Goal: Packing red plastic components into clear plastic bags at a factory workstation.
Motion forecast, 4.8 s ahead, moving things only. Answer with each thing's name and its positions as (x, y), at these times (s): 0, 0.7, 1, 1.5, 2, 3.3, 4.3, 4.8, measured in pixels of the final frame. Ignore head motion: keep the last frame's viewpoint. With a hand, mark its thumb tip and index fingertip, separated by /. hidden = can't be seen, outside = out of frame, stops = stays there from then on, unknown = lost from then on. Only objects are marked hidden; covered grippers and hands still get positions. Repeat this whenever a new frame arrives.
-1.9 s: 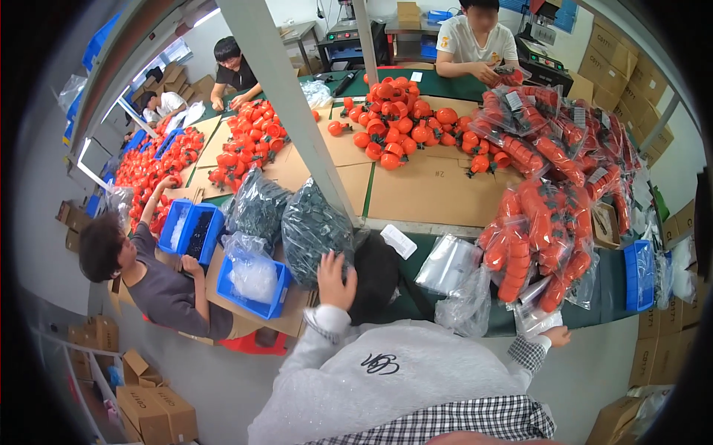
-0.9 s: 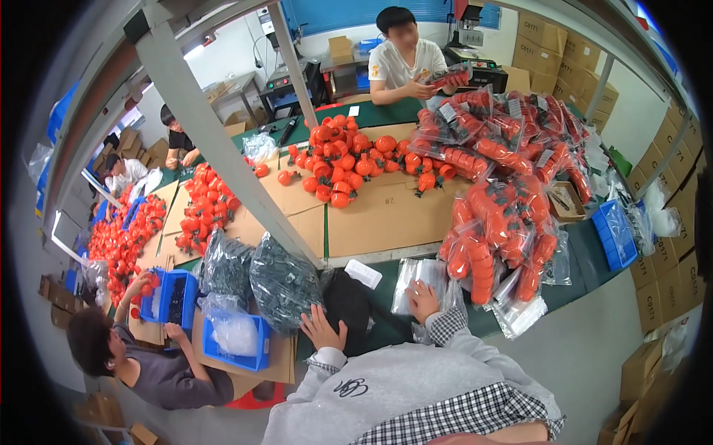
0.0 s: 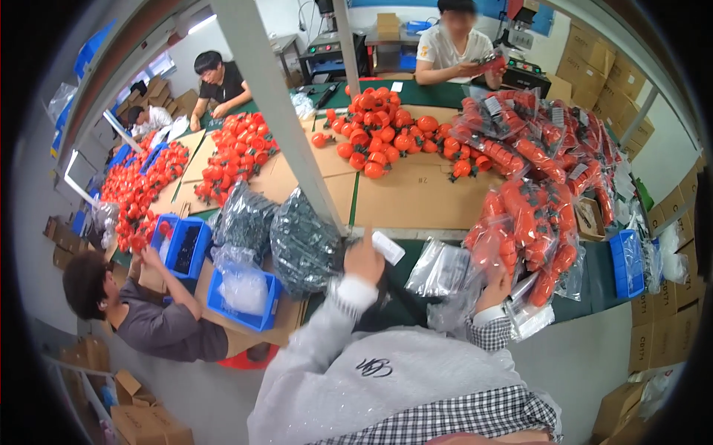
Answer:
clear plastic zip bag: (490, 256) (440, 282) (439, 282) (391, 279) (364, 270) (402, 268) (361, 222) (354, 239)
spare clear plastic bag: hidden (455, 282) (501, 256) (429, 268) (429, 268) hidden hidden hidden
red plastic cup component: hidden hidden hidden hidden hidden (371, 166) (371, 166) (372, 181)
left hand: (375, 249)/(368, 222) (439, 292)/(446, 290) (410, 286)/(417, 283) (399, 297)/(396, 303) (375, 288)/(371, 295) (407, 274)/(408, 286) (353, 241)/(350, 255) (351, 249)/(351, 263)
right hand: (501, 264)/(494, 256) (483, 267)/(471, 263) (531, 260)/(522, 251) (389, 310)/(401, 308) (362, 304)/(383, 295) (407, 280)/(412, 294) (384, 208)/(383, 205) (385, 189)/(384, 183)

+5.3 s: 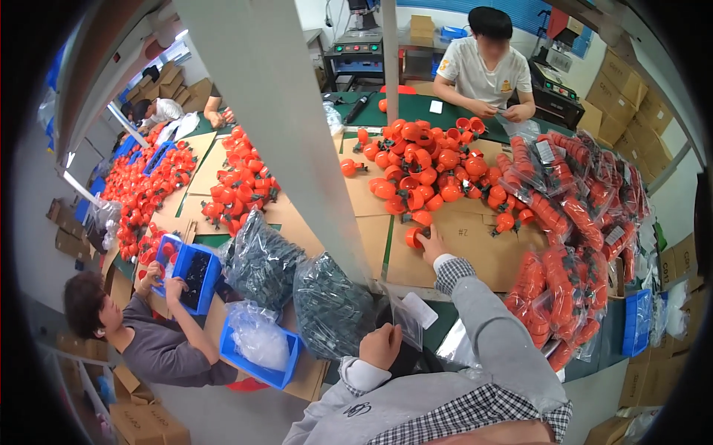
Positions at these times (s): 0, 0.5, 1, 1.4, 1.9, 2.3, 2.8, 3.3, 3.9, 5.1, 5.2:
clear plastic zip bag: (403, 316) (408, 318) (426, 322) (432, 326) (435, 313) (428, 304) (423, 305) (414, 314) (422, 322) (417, 313) (418, 313)
red plastic cup component: (416, 237) (443, 302) (432, 333) (430, 325) (436, 295) (422, 286) (423, 283) (412, 293) (424, 296) (428, 303) (427, 302)
red plastic cup component: (422, 218) (422, 218) (422, 218) (422, 218) (422, 218) (422, 218) (422, 218) (422, 218) (451, 236) (412, 328) (413, 324)
left hand: (400, 327)/(391, 337) (406, 328)/(398, 334) (431, 352)/(424, 351) (440, 369)/(434, 366) (437, 364)/(430, 362) (434, 357)/(420, 356) (434, 367)/(427, 367) (399, 329)/(390, 338) (418, 355)/(406, 348) (418, 359)/(409, 335) (418, 359)/(409, 335)
right hand: (426, 248)/(420, 238) (461, 305)/(446, 302) (437, 344)/(429, 340) (420, 332)/(423, 324) (435, 280)/(429, 281) (433, 275)/(423, 275) (411, 279)/(413, 284) (430, 340)/(422, 337) (443, 240)/(449, 241) (417, 327)/(412, 331) (416, 325)/(411, 328)

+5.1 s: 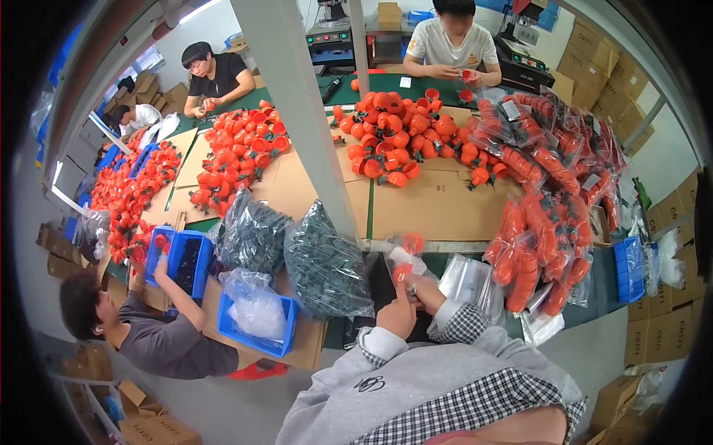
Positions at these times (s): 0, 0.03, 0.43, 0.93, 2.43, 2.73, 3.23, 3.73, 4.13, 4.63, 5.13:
red plastic cup component: (413, 243) (413, 242) (407, 233) (395, 225) (395, 226) (398, 229) (400, 228) (405, 227) (401, 224) (410, 232) (413, 232)
red plastic cup component: (402, 274) (403, 270) (411, 241) (400, 234) (402, 233) (404, 237) (404, 234) (409, 234) (406, 230) (414, 240) (417, 239)
red plastic cup component: (398, 179) (398, 179) (398, 179) (398, 179) (435, 281) (414, 249) (409, 243) (413, 242) (410, 239) (418, 248) (421, 245)
red plastic cup component: (411, 170) (411, 170) (411, 170) (411, 170) (411, 170) (411, 170) (411, 170) (417, 170) (418, 179) (436, 278) (425, 253)
left hand: (413, 306)/(401, 282) (413, 306)/(401, 282) (426, 314)/(417, 287) (413, 298)/(397, 271) (420, 291)/(413, 266) (423, 299)/(416, 273) (410, 293)/(400, 268) (405, 291)/(397, 266) (406, 289)/(400, 265) (429, 304)/(427, 277) (423, 302)/(423, 278)
right hand: (408, 277)/(404, 282) (407, 275)/(402, 279) (399, 244)/(403, 253) (400, 263)/(396, 259) (444, 290)/(438, 296) (409, 255)/(402, 262) (409, 270)/(407, 267) (403, 169)/(408, 172) (419, 182)/(415, 188) (433, 286)/(429, 299) (412, 270)/(412, 267)

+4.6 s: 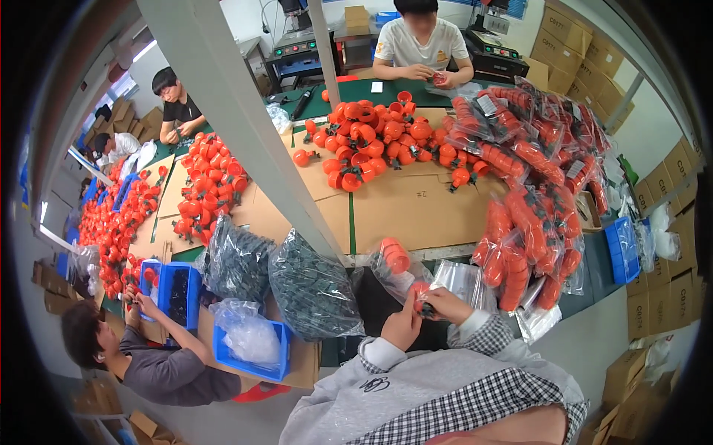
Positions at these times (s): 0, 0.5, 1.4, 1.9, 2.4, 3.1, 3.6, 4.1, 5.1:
clear plastic zip bag: (401, 273) (401, 271) (394, 274) (396, 270) (401, 268) (404, 275) (398, 272) (406, 275) (394, 245)
red plastic cup component: (389, 247) (391, 247) (389, 243) (383, 243) (392, 246) (387, 245) (387, 245) (394, 247) (371, 226)
red plastic cup component: (393, 255) (396, 254) (390, 251) (388, 250) (396, 252) (391, 253) (391, 252) (398, 255) (380, 233)
red plastic cup component: (398, 263) (400, 260) (394, 257) (392, 255) (401, 259) (396, 257) (397, 259) (404, 263) (389, 238)
red plastic cup component: (419, 293) (406, 267) (396, 254) (395, 257) (406, 265) (399, 257) (402, 261) (412, 270) (401, 239)
red plastic cup component: hidden hidden (368, 192) (443, 283) (413, 269) (408, 271) (409, 273) (415, 276) (407, 244)
red plastic cup component: hidden hidden (348, 197) (348, 197) (348, 197) (355, 199) (448, 252) (424, 292) (415, 245)
left hand: (417, 316)/(412, 290) (410, 315)/(407, 292) (378, 302)/(377, 285) (396, 306)/(395, 286) (415, 315)/(413, 292) (401, 316)/(397, 296) (407, 315)/(405, 294) (416, 319)/(415, 298) (397, 264)/(389, 241)
right hand: (418, 298)/(416, 311) (397, 283)/(396, 279) (386, 167)/(385, 174) (457, 282)/(441, 279) (403, 273)/(406, 272) (370, 210)/(362, 191) (455, 249)/(444, 247) (425, 290)/(416, 302) (409, 257)/(411, 258)

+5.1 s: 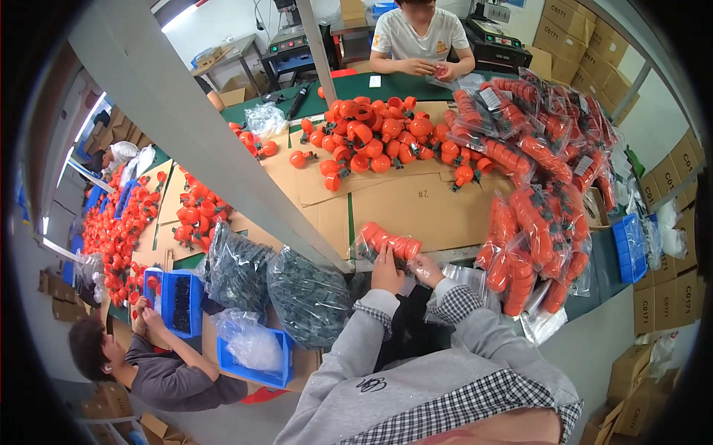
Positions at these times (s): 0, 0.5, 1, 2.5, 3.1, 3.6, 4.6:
left hand: (398, 270)/(388, 246) (400, 271)/(385, 243) (396, 274)/(384, 247) (401, 271)/(390, 242) (408, 280)/(413, 250) (410, 275)/(404, 245) (375, 245)/(358, 226)
right hand: (410, 261)/(412, 262) (444, 225)/(444, 231) (458, 183)/(470, 188) (420, 260)/(425, 259) (414, 263)/(421, 260) (412, 260)/(416, 255) (413, 261)/(416, 255)

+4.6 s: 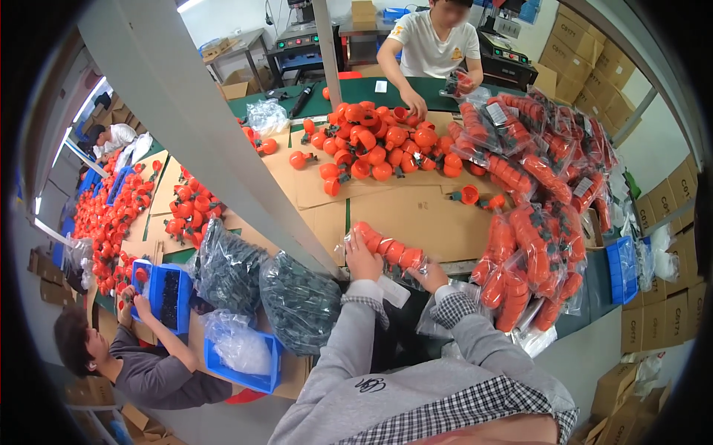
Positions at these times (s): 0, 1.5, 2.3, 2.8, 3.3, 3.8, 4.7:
clear plastic zip bag: (390, 251) (426, 363) (422, 368) (414, 350) (414, 353) (414, 356) (418, 361)
red plastic cup component: (416, 261) (429, 358) (427, 367) (424, 347) (421, 366) (425, 351) (427, 369)
white paper label: hidden (390, 305) (392, 280) (437, 350) (422, 365) (422, 367) (424, 370)
left hand: (373, 252)/(357, 231) (399, 369)/(393, 383) (393, 373)/(393, 385) (392, 348)/(391, 363) (392, 345)/(389, 360) (390, 345)/(388, 359) (400, 342)/(402, 336)
right hand: (410, 270)/(413, 264) (454, 335)/(450, 332) (404, 278)/(409, 277) (461, 324)/(448, 322) (425, 352)/(417, 346) (430, 359)/(427, 349) (426, 350)/(428, 347)

